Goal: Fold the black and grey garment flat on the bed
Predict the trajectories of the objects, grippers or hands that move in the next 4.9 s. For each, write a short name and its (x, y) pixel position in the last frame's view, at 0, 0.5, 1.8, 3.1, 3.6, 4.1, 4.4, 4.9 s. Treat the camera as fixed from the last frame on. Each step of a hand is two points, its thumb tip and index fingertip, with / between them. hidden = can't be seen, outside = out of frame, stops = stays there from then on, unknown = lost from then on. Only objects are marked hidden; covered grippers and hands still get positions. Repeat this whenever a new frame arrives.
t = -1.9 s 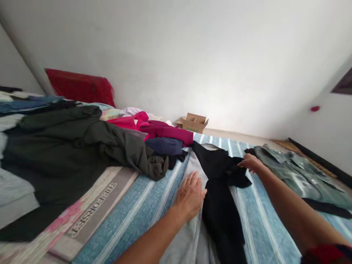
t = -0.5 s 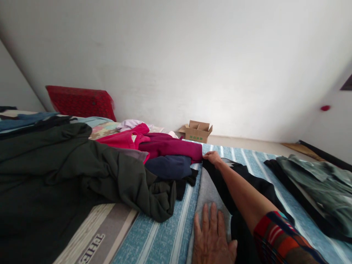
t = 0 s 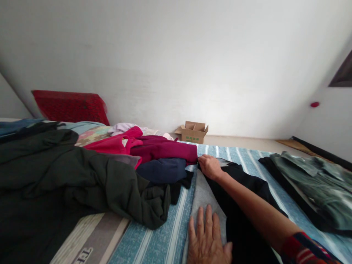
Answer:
black and grey sweatshirt: (234, 216) (232, 217) outside outside outside outside outside outside
left hand: (222, 244)/(216, 215) (219, 240)/(213, 213) (233, 237)/(220, 212) unknown
right hand: (200, 161)/(199, 163) (197, 169)/(198, 170) (281, 250)/(269, 233) (277, 252)/(266, 242) (276, 251)/(265, 241) (276, 252)/(266, 240) (284, 259)/(271, 243) outside

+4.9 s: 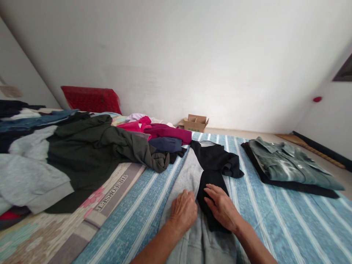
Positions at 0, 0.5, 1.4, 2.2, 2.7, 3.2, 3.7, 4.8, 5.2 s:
left hand: (191, 203)/(193, 201) (187, 198)/(190, 201) (187, 195)/(192, 193) (194, 198)/(196, 197) stops
right hand: (207, 198)/(202, 191) (201, 194)/(196, 189) (195, 208)/(198, 215) (198, 210)/(200, 219) (200, 195)/(194, 197) (198, 197)/(192, 189) (197, 197)/(192, 188) (197, 196)/(193, 191) (197, 197)/(193, 192)

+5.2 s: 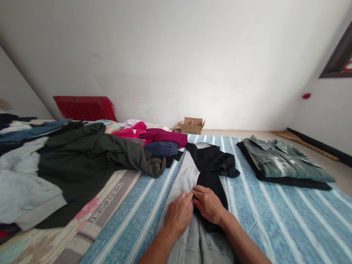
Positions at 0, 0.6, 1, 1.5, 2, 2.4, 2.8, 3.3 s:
black and grey sweatshirt: (201, 191) (200, 190) (201, 189) (201, 183) (202, 182) (203, 180) stops
left hand: (190, 200)/(193, 198) (190, 201)/(192, 199) (189, 199)/(193, 200) (192, 158)/(196, 156) (195, 154)/(198, 150) (195, 153)/(196, 150) (197, 153)/(196, 149) (199, 153)/(199, 149)
right hand: (195, 201)/(190, 195) (195, 200)/(190, 196) (195, 200)/(190, 196) (207, 183)/(201, 179) (225, 171)/(223, 166) (242, 161)/(241, 160) (279, 155)/(280, 155) (276, 163)/(278, 162)

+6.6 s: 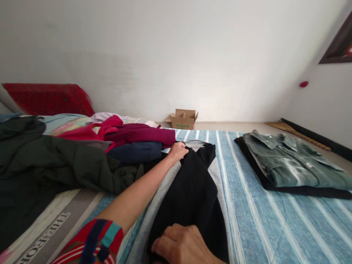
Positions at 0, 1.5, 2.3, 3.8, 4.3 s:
black and grey sweatshirt: (193, 202) (177, 235) (177, 229) (181, 230) (180, 233)
left hand: (188, 151)/(189, 148) (150, 260)/(159, 220) (144, 253)/(161, 227) (146, 252)/(161, 218) (155, 242)/(160, 218)
right hand: outside/(155, 259) (171, 248)/(185, 204) (173, 253)/(184, 208) unknown

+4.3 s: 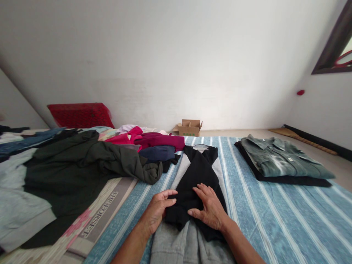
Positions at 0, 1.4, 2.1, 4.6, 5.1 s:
black and grey sweatshirt: (193, 199) (193, 200) (195, 201) (203, 196) (202, 198)
left hand: (178, 201)/(178, 193) (177, 196)/(177, 191) (182, 200)/(186, 193) unknown

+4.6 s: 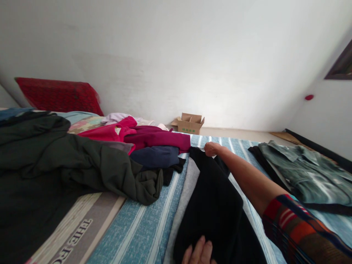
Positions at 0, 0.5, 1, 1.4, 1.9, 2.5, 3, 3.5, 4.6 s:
right hand: (204, 155)/(205, 151) (206, 156)/(208, 154) (206, 155)/(208, 152) (205, 181)/(202, 176) (203, 191)/(205, 173) (198, 169)/(203, 159) (199, 166)/(204, 157) (206, 207)/(211, 187) unknown

